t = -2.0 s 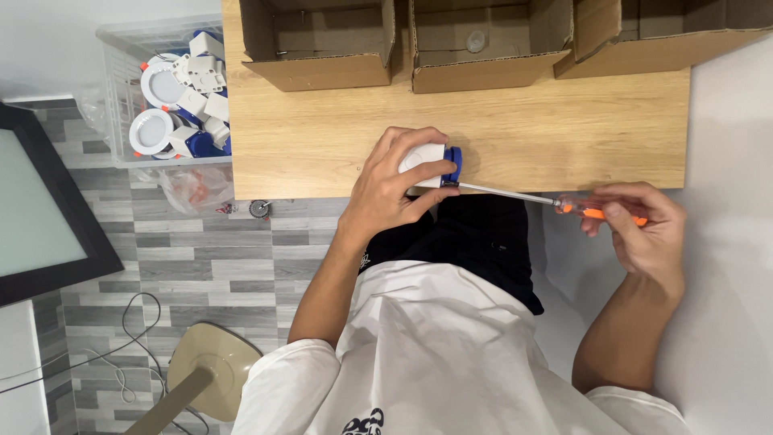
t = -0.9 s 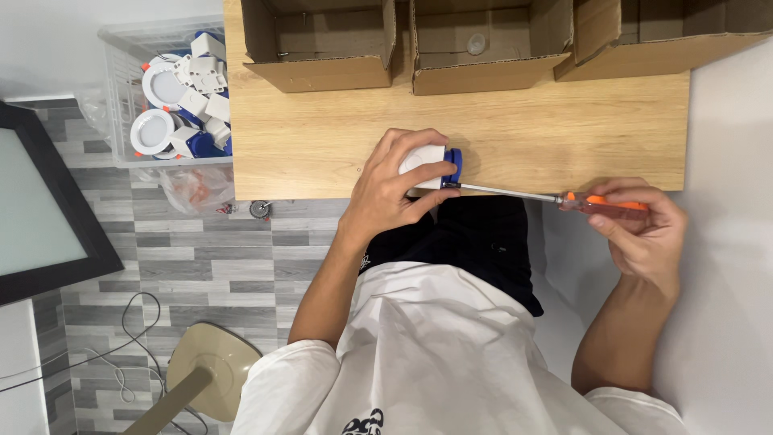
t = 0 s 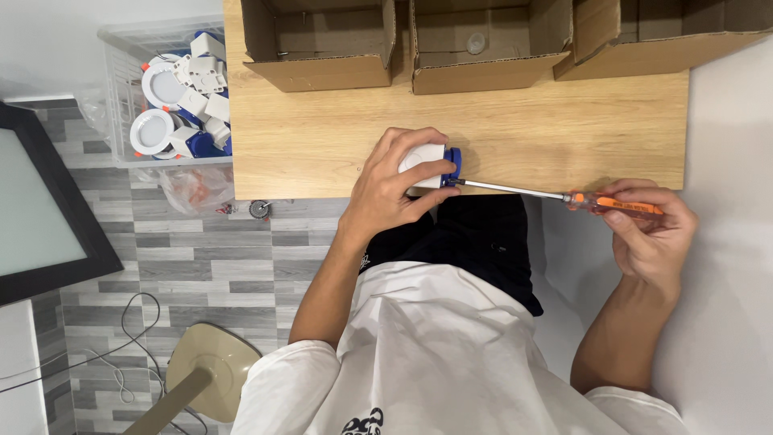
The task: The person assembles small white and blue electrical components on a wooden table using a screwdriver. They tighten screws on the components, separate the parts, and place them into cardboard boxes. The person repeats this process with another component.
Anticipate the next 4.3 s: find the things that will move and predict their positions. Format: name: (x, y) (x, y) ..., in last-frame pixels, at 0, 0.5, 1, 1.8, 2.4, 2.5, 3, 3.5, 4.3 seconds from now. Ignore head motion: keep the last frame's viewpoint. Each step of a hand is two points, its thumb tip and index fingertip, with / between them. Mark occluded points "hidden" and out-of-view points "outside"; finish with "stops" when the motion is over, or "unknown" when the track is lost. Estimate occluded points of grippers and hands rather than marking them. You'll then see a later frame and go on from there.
left hand: (460, 188)/(452, 168) (460, 189)/(453, 169) (459, 189)/(452, 169) (460, 188)/(454, 168) (460, 189)/(454, 168) (460, 188)/(454, 167) (459, 189)/(453, 168) (445, 182)/(452, 168) (439, 182)/(450, 169)
right hand: (608, 213)/(623, 200) (629, 194)/(600, 193) (597, 221)/(615, 208) (606, 211)/(602, 185) (591, 226)/(609, 200) (619, 192)/(595, 193) (596, 222)/(621, 197) (598, 218)/(619, 205) (629, 197)/(607, 192)

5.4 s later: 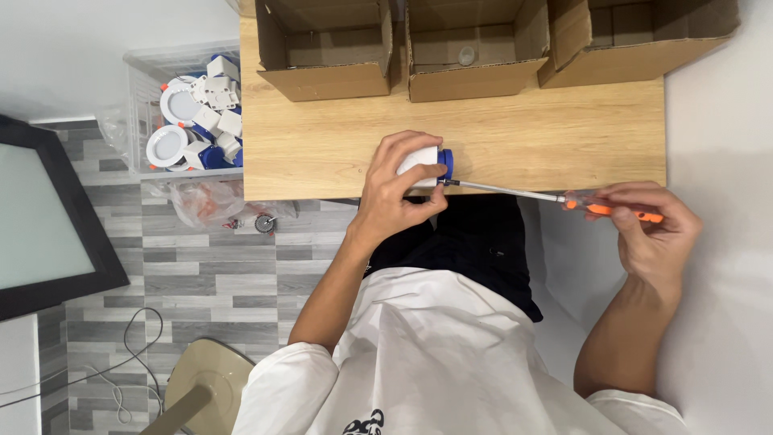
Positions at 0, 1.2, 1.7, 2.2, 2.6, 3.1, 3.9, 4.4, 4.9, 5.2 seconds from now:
orange-handled screwdriver: (562, 199) (577, 185) (558, 197) (555, 205) (552, 206) stops
small metal screw: (444, 181) hidden (320, 45) stops
left hand: (439, 179)/(443, 172) (452, 186)/(427, 150) (460, 196)/(442, 160) (454, 193)/(443, 170) stops
right hand: (616, 206)/(615, 199) (625, 210)/(641, 203) (622, 205)/(621, 197) (618, 208)/(615, 201) (605, 199)/(593, 204) (588, 216)/(593, 201) (585, 221)/(600, 200) (590, 212)/(596, 196) (592, 196)/(583, 194) (582, 225)/(601, 202)

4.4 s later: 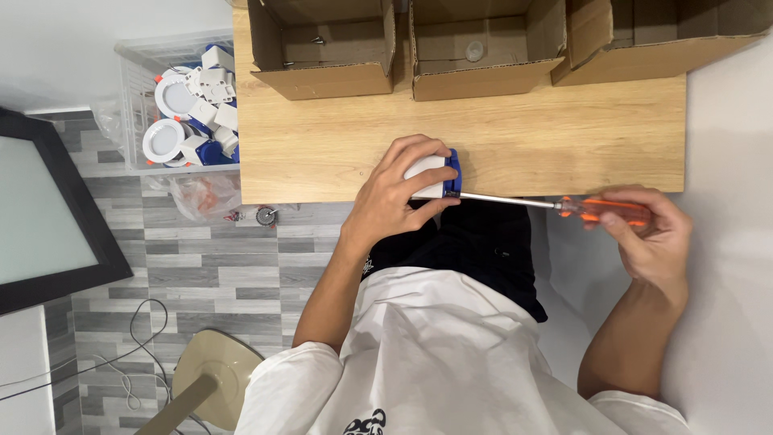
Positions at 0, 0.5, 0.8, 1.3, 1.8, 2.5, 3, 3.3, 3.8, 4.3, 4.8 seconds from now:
orange-handled screwdriver: (558, 205) (556, 208) (557, 206) (558, 208) (557, 207) (561, 207) (560, 209) (556, 208) (569, 216) (597, 239) (620, 214)
left hand: (459, 198)/(453, 176) (460, 197)/(453, 176) (460, 197)/(454, 176) (459, 196)/(453, 176) (459, 197)/(453, 176) (457, 194)/(453, 178) (439, 194)/(450, 180) (438, 195)/(449, 179) (441, 192)/(448, 183) (449, 191)/(449, 201) (422, 144)/(424, 146)
right hand: (603, 217)/(610, 199) (606, 200)/(596, 197) (594, 230)/(615, 207) (599, 223)/(615, 206) (602, 217)/(610, 204) (597, 230)/(619, 210) (603, 221)/(612, 210) (612, 199)/(595, 201) (616, 229)/(622, 225) (626, 237)/(638, 239) (638, 203)/(655, 203)

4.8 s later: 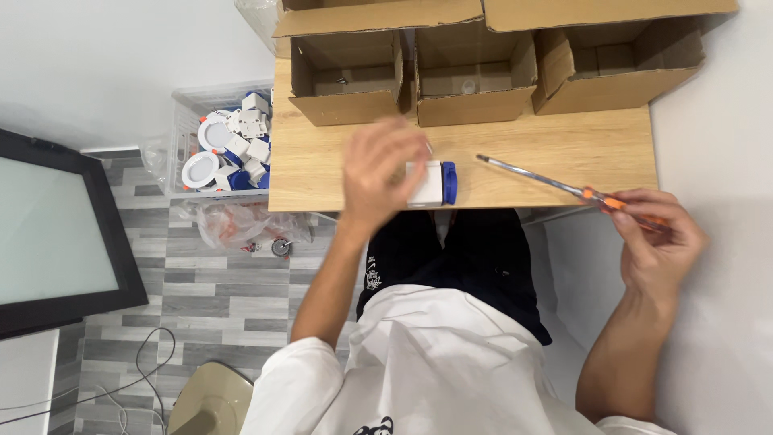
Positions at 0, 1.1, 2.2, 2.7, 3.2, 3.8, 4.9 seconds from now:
orange-handled screwdriver: (577, 191) (547, 170) (524, 129) stops
white plastic socket housing: (424, 184) (421, 175) (397, 164) stops
blue socket with black core: (449, 182) (440, 175) (451, 241) (454, 246) (446, 246) (438, 257) (435, 253)
black square gasket: hidden hidden (453, 245) (459, 250) (485, 262) (482, 76) (442, 88)
left hand: (423, 153)/(424, 153) (443, 195)/(446, 158) (427, 244)/(455, 224) (435, 247)/(464, 239) (433, 262)/(448, 238) (412, 246)/(445, 242) (405, 241)/(444, 236)
right hand: (615, 211)/(629, 209) (564, 176)/(576, 166) (475, 235)/(468, 214) (470, 240)/(467, 235) (499, 252)/(498, 250) (517, 89)/(517, 73) (491, 142)/(496, 125)

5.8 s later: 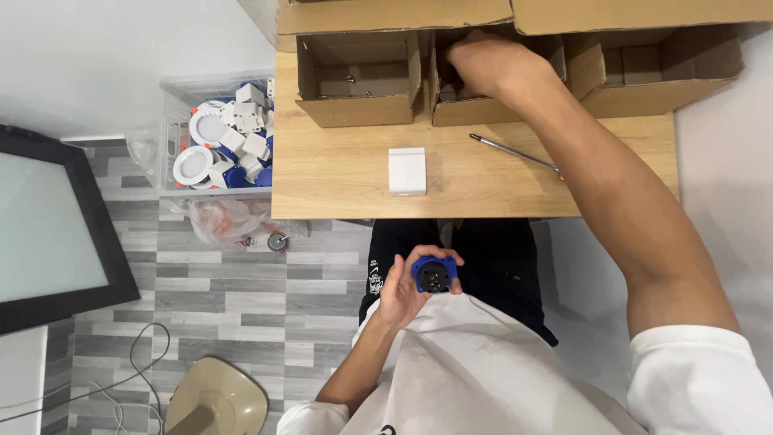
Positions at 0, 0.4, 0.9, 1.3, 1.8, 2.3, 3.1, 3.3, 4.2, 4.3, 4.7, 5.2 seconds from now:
orange-handled screwdriver: (543, 163) (543, 163) (543, 163) (543, 163) (543, 163) (519, 110) (508, 79) (514, 101) (530, 242) (533, 236) (525, 219) (516, 230)
blue socket with black core: (434, 274) (438, 278) (445, 272) (450, 270) (449, 271) (461, 253) (473, 179) (465, 205) (430, 246) (438, 246) (476, 209) (478, 191)
black square gasket: (459, 83) (461, 78) (635, 45) (659, 75) (600, 74) (600, 74) (600, 74) (600, 74) (600, 74) (600, 74) (600, 74) hidden
left hand: (400, 255)/(443, 259) (406, 258)/(449, 262) (423, 259)/(454, 254) (427, 259)/(461, 250) (431, 283)/(459, 241) (449, 279)/(469, 229) (473, 208)/(480, 157) (457, 227)/(468, 184) (432, 274)/(405, 244) (446, 274)/(413, 246) (498, 223)/(487, 181) (500, 200)/(489, 162)
right hand: (470, 97)/(464, 81) (458, 69)/(462, 68) (670, 27)/(682, 24) (685, 71)/(676, 71) (548, 165)/(551, 151) (536, 154)/(532, 154) (531, 151)/(528, 150) (530, 159)/(527, 162) (532, 268)/(512, 245) (535, 269)/(513, 248) (532, 267)/(529, 230) (527, 282)/(516, 251)

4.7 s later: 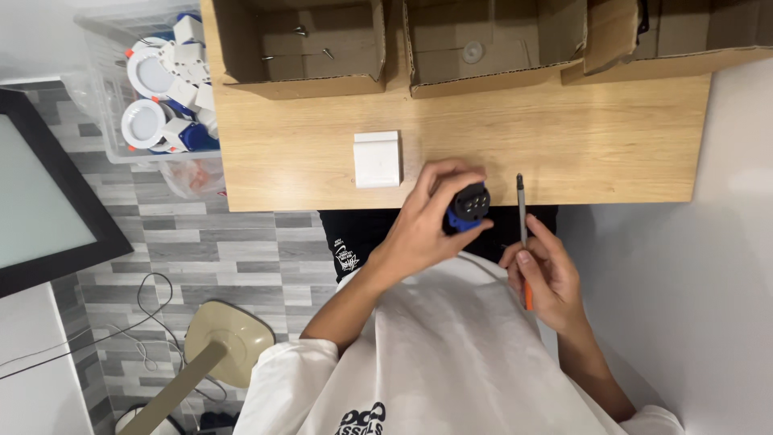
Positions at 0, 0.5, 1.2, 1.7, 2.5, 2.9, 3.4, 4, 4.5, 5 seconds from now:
orange-handled screwdriver: (524, 240) (513, 250) (519, 245) (519, 254) (512, 254) (511, 248) (508, 242) stops
blue socket with black core: (467, 205) (471, 178) (474, 177) (475, 178) (474, 176) (478, 174) stops
left hand: (493, 220)/(482, 174) (497, 187)/(486, 145) (492, 196)/(483, 143) (493, 193)/(482, 152) (486, 190)/(486, 153) (490, 189)/(490, 151) (487, 183)/(484, 148) (484, 180)/(481, 149) (485, 179)/(482, 143) (491, 183)/(481, 145)
right hand: (527, 255)/(528, 216) (521, 267)/(511, 233) (524, 266)/(512, 230) (529, 275)/(516, 234) (519, 267)/(506, 231) (516, 265)/(507, 228) (516, 265)/(504, 230) (505, 259)/(496, 227) (516, 253)/(504, 219) (516, 258)/(500, 227)

